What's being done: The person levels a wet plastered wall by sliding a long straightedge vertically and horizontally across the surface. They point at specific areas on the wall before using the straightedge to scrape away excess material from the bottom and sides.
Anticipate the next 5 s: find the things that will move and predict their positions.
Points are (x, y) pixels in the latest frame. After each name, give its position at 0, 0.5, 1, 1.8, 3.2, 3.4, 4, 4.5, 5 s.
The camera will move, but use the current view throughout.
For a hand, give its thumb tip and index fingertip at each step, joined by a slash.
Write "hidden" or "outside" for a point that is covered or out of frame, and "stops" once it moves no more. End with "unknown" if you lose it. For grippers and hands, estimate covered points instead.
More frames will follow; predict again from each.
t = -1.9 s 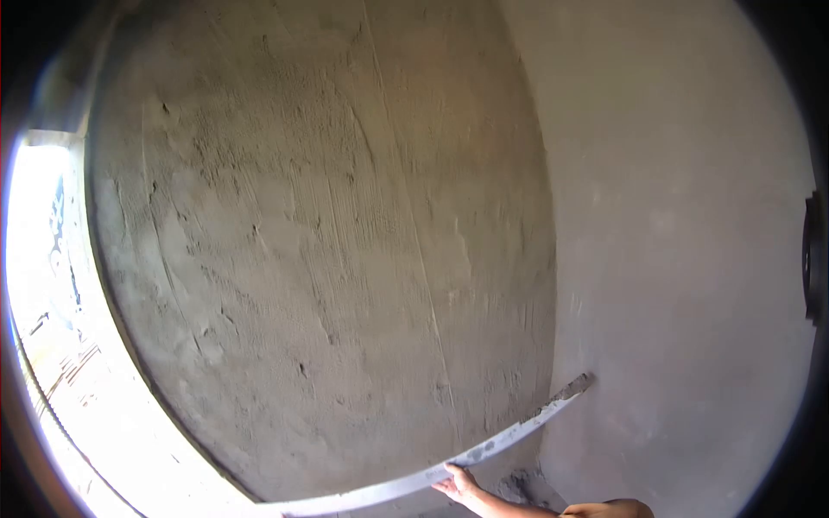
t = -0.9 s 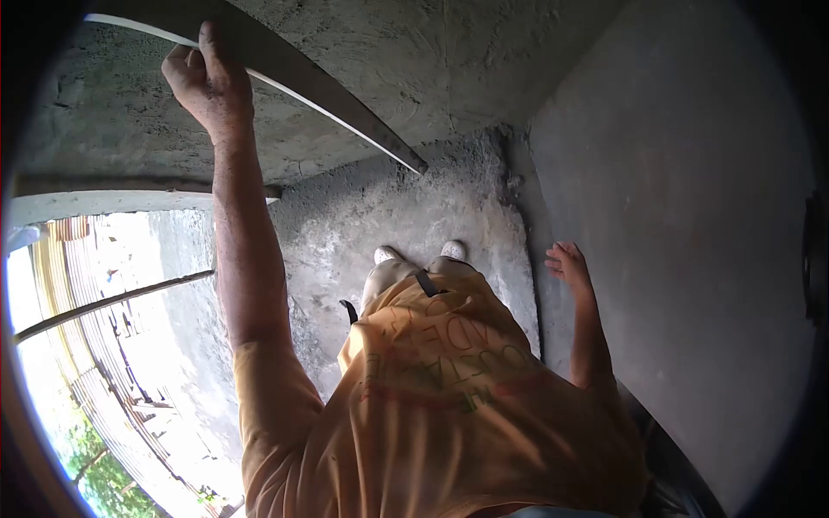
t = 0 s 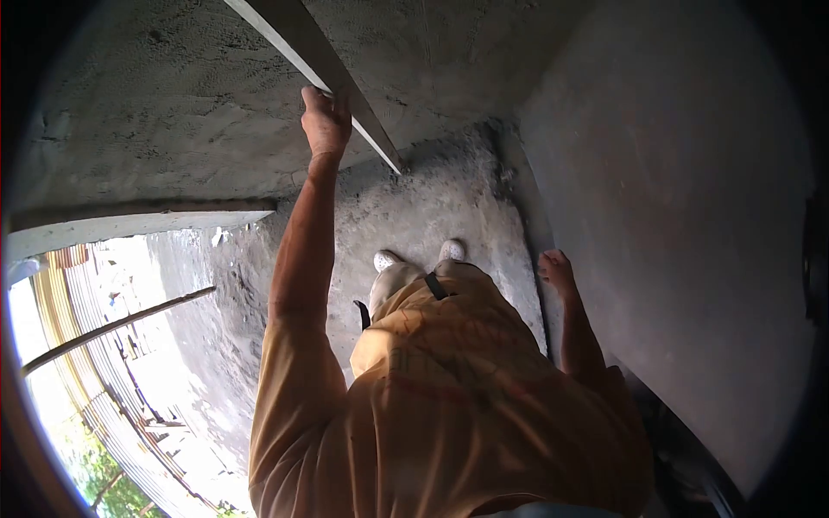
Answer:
long aluminum straightedge: (339, 93) (342, 83) (337, 84) (325, 88) hidden (292, 76) (254, 55) (221, 137) (251, 195)
left hand: (342, 89)/(321, 95) (345, 85)/(323, 90) (340, 90)/(320, 92) (324, 98)/(310, 97) unknown
right hand: (543, 255)/(545, 255) (535, 264)/(537, 266) (536, 258)/(538, 260) (526, 250)/(528, 253) unknown

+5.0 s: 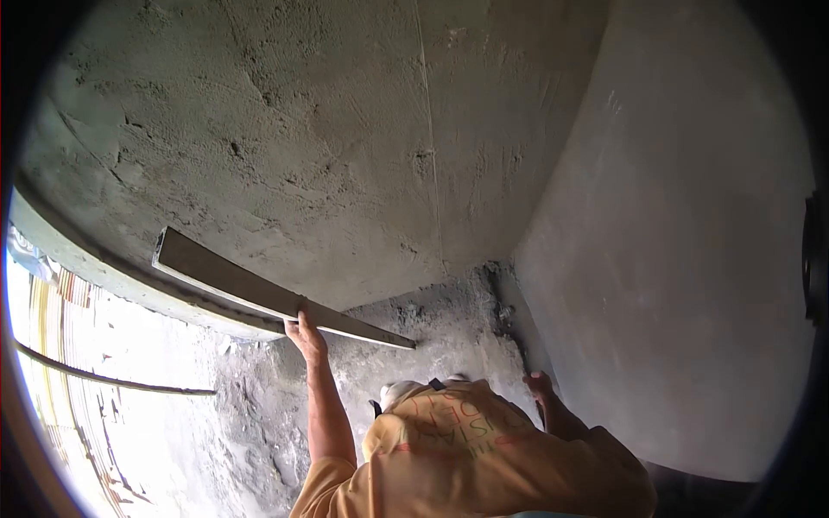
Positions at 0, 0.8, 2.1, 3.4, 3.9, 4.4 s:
long aluminum straightedge: (298, 308) (294, 336) (277, 326) (247, 317) (260, 303) (277, 287)
left hand: (300, 307)/(301, 300) (282, 333)/(283, 324) (279, 328)/(279, 323) (256, 319)/(254, 312) unknown
right hand: (522, 378)/(531, 376) (519, 378)/(528, 374) (414, 149)/(452, 138) (149, 234)/(135, 203) (336, 308)/(348, 285) (414, 387)/(434, 386)

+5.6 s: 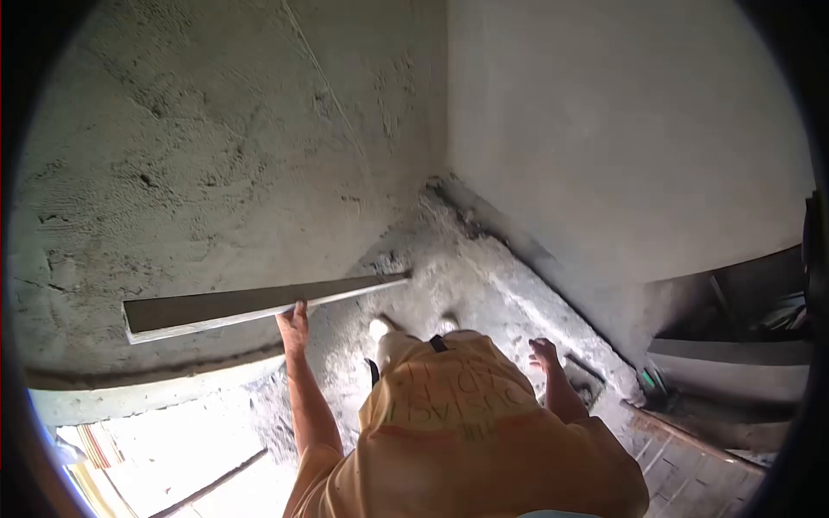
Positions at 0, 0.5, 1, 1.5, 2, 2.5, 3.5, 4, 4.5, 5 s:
long aluminum straightedge: (293, 299) (315, 341) (319, 369) (296, 370) (304, 376) (307, 372) (288, 272) (258, 272) (273, 248) (266, 268)
left hand: (300, 301)/(292, 295) (313, 353)/(301, 342) (331, 373)/(322, 363) (317, 358)/(312, 350) (325, 364)/(319, 354) (338, 360)/(322, 343) (305, 323)/(310, 328) (258, 326)/(275, 315) (275, 296)/(283, 289) (274, 305)/(283, 299)
right hand: (529, 341)/(532, 341) (530, 327)/(532, 328) (513, 295)/(517, 293) (507, 289)/(511, 287) (503, 306)/(507, 304) (485, 299)/(489, 297) (221, 241)/(221, 229) (233, 175)/(241, 167) (257, 180)/(267, 183) (239, 223)/(251, 221)

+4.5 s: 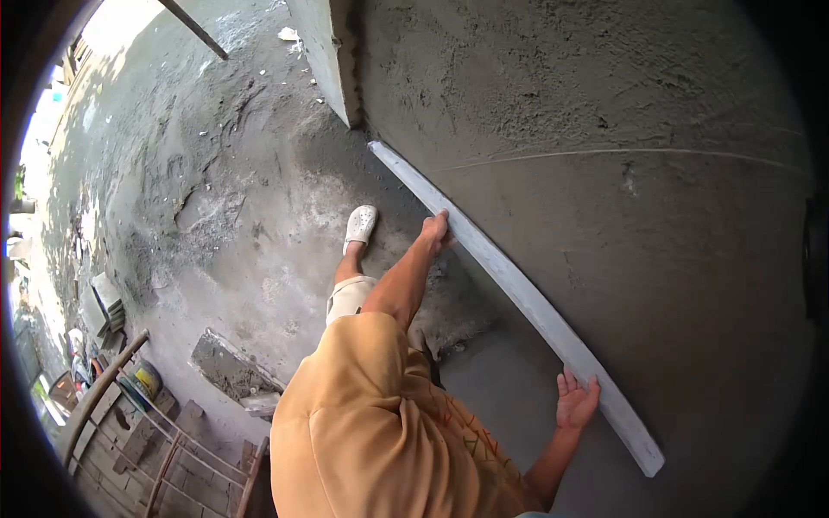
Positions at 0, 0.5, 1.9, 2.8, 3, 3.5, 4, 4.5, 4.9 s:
long aluminum straightedge: (518, 290) (494, 255) (589, 315) (506, 250) (522, 253) (515, 253) (533, 264) (546, 260) (576, 281)
left hand: (445, 210)/(451, 221) (429, 189)/(434, 202) (529, 235)/(525, 244) (418, 147)/(427, 166) (439, 142)/(447, 166) (420, 143)/(431, 162) (430, 146)/(445, 166) (430, 135)/(448, 153) (454, 141)/(476, 162)
right hand: (597, 378)/(589, 364) (575, 331)/(566, 322) (665, 448)/(660, 430) (624, 389)/(614, 378) (647, 416)/(636, 404) (633, 401)/(626, 387) (649, 417)/(639, 405) (673, 440)/(670, 421) (690, 461)/(686, 438)

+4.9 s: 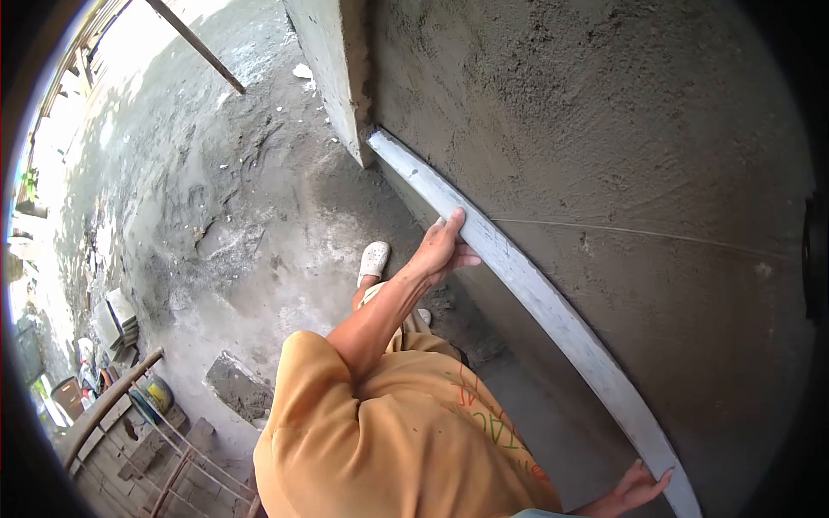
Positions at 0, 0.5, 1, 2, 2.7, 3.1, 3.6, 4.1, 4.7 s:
long aluminum straightedge: (557, 317) (550, 363) (595, 380) (498, 286) (534, 270) (565, 274) (615, 280) (578, 389) (584, 333)
left hand: (455, 204)/(474, 219) (459, 249)/(470, 264) (508, 266)/(509, 268) (409, 171)/(421, 184) (420, 149)/(435, 169) (442, 141)/(461, 157) (490, 127)/(495, 140) (482, 257)/(492, 265) (572, 187)/(536, 170)
right hand: (673, 470)/(671, 450) (638, 471)/(638, 454) (647, 502)/(652, 483) (600, 418)/(597, 404) (690, 475)/(687, 459) (699, 497)/(718, 496) unknown

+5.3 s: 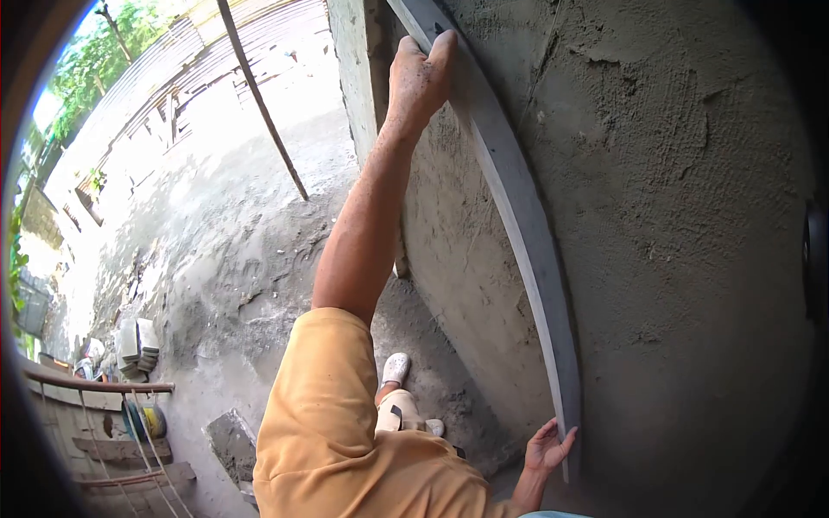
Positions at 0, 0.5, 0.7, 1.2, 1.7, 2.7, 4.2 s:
long aluminum straightedge: (528, 227) (503, 305) (519, 282) (519, 273) (560, 253) (500, 297) (512, 307)
left hand: (450, 36)/(432, 48) (442, 201)/(434, 205) (452, 169)/(444, 172) (447, 164)/(447, 171) (454, 85)/(444, 94) (439, 206)/(436, 211) (437, 208)/(434, 216)
right hand: (577, 427)/(567, 416) (591, 458)/(584, 448) (599, 464)/(592, 451) (598, 460)/(592, 446) (610, 461)/(605, 446) (593, 459)/(588, 450) (605, 469)/(601, 458)

